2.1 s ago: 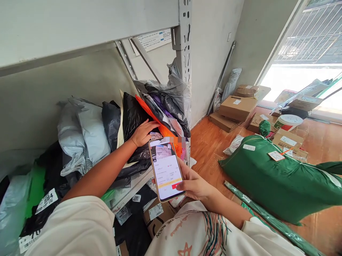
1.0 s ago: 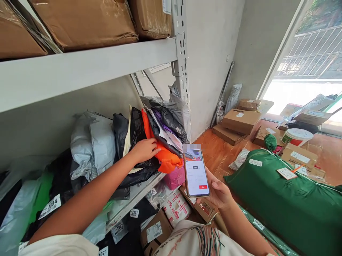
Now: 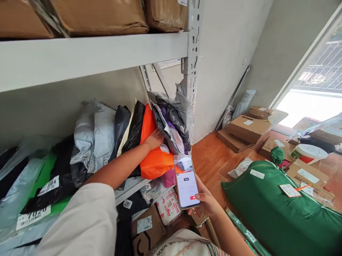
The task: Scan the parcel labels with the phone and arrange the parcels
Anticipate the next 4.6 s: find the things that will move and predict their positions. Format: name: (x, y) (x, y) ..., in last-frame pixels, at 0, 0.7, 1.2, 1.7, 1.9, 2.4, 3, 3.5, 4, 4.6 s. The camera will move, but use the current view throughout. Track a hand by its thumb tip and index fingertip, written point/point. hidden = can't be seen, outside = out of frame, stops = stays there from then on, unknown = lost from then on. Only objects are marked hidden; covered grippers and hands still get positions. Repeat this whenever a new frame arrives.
smartphone: (186, 182) (165, 159) (166, 158) (168, 161) (169, 163) (167, 162) (165, 161) stops
orange plastic mailer: (153, 151) (147, 146) (147, 147) (147, 148) (147, 149) (147, 148) (148, 145) stops
left hand: (164, 139)/(166, 138) (162, 140)/(164, 132) (163, 140)/(164, 132) (158, 136)/(164, 132) (154, 136)/(165, 131) (161, 139)/(165, 131) (164, 149)/(168, 133) stops
right hand: (193, 197)/(187, 169) (173, 159)/(166, 153) (174, 158)/(167, 152) (171, 180)/(171, 152) (168, 184)/(171, 154) (166, 181)/(168, 158) (164, 180)/(167, 157) (163, 178)/(165, 156) (162, 176)/(165, 154) (165, 179)/(167, 152)

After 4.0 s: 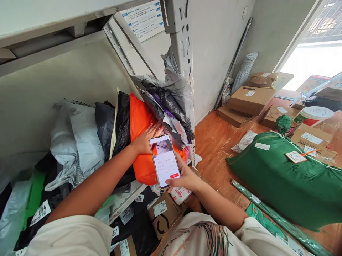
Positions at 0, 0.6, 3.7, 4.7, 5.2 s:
smartphone: (165, 161) (165, 162) (167, 159) (195, 176) (191, 177)
orange plastic mailer: (143, 142) (143, 144) (146, 141) (155, 167) (155, 167)
dark gray plastic mailer: hidden hidden hidden (156, 127) (149, 133)
left hand: (161, 146)/(165, 127) (162, 146)/(164, 127) (161, 138)/(162, 129) (149, 128)/(150, 122) (159, 134)/(158, 134)
right hand: (166, 186)/(166, 154) (170, 190)/(166, 152) (170, 181)/(166, 153) (204, 198)/(196, 162) (200, 196)/(191, 164)

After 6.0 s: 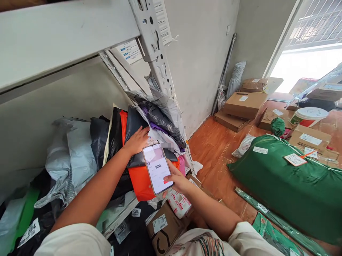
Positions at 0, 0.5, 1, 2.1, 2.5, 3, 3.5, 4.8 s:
smartphone: (158, 169) (154, 163) (154, 163) (157, 170) (178, 179) (182, 195) (185, 193) (187, 193)
dark gray plastic mailer: (137, 138) (135, 134) (135, 134) (134, 134) (137, 135) (143, 126) stops
purple plastic mailer: (154, 124) (154, 124) (154, 124) (154, 124) (154, 124) (158, 126) stops
left hand: (149, 143)/(152, 137) (149, 146)/(151, 141) (149, 146)/(151, 140) (150, 142)/(154, 135) (145, 158)/(153, 150) (155, 142)/(157, 143) (158, 140)/(161, 139) (162, 139)/(162, 138)
right hand: (164, 182)/(158, 159) (157, 174)/(154, 153) (156, 176)/(155, 153) (163, 194)/(158, 160) (183, 198)/(178, 165) (190, 212)/(182, 181) (194, 210)/(184, 180) (197, 210)/(184, 180)

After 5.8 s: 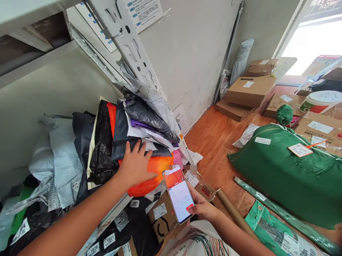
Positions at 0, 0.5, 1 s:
left hand: (153, 167)/(151, 150) (139, 156)/(134, 144) (129, 125)/(131, 121)
right hand: (189, 214)/(179, 179) (191, 214)/(183, 178) (188, 221)/(183, 181)

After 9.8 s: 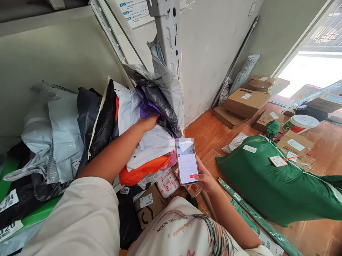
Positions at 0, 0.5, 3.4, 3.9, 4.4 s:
smartphone: (187, 161) (168, 150) (164, 134) (163, 133) (161, 139)
right hand: (193, 178)/(188, 153) (176, 165)/(170, 143) (172, 132)/(163, 126) (172, 131)/(163, 126) (170, 153)/(161, 132)

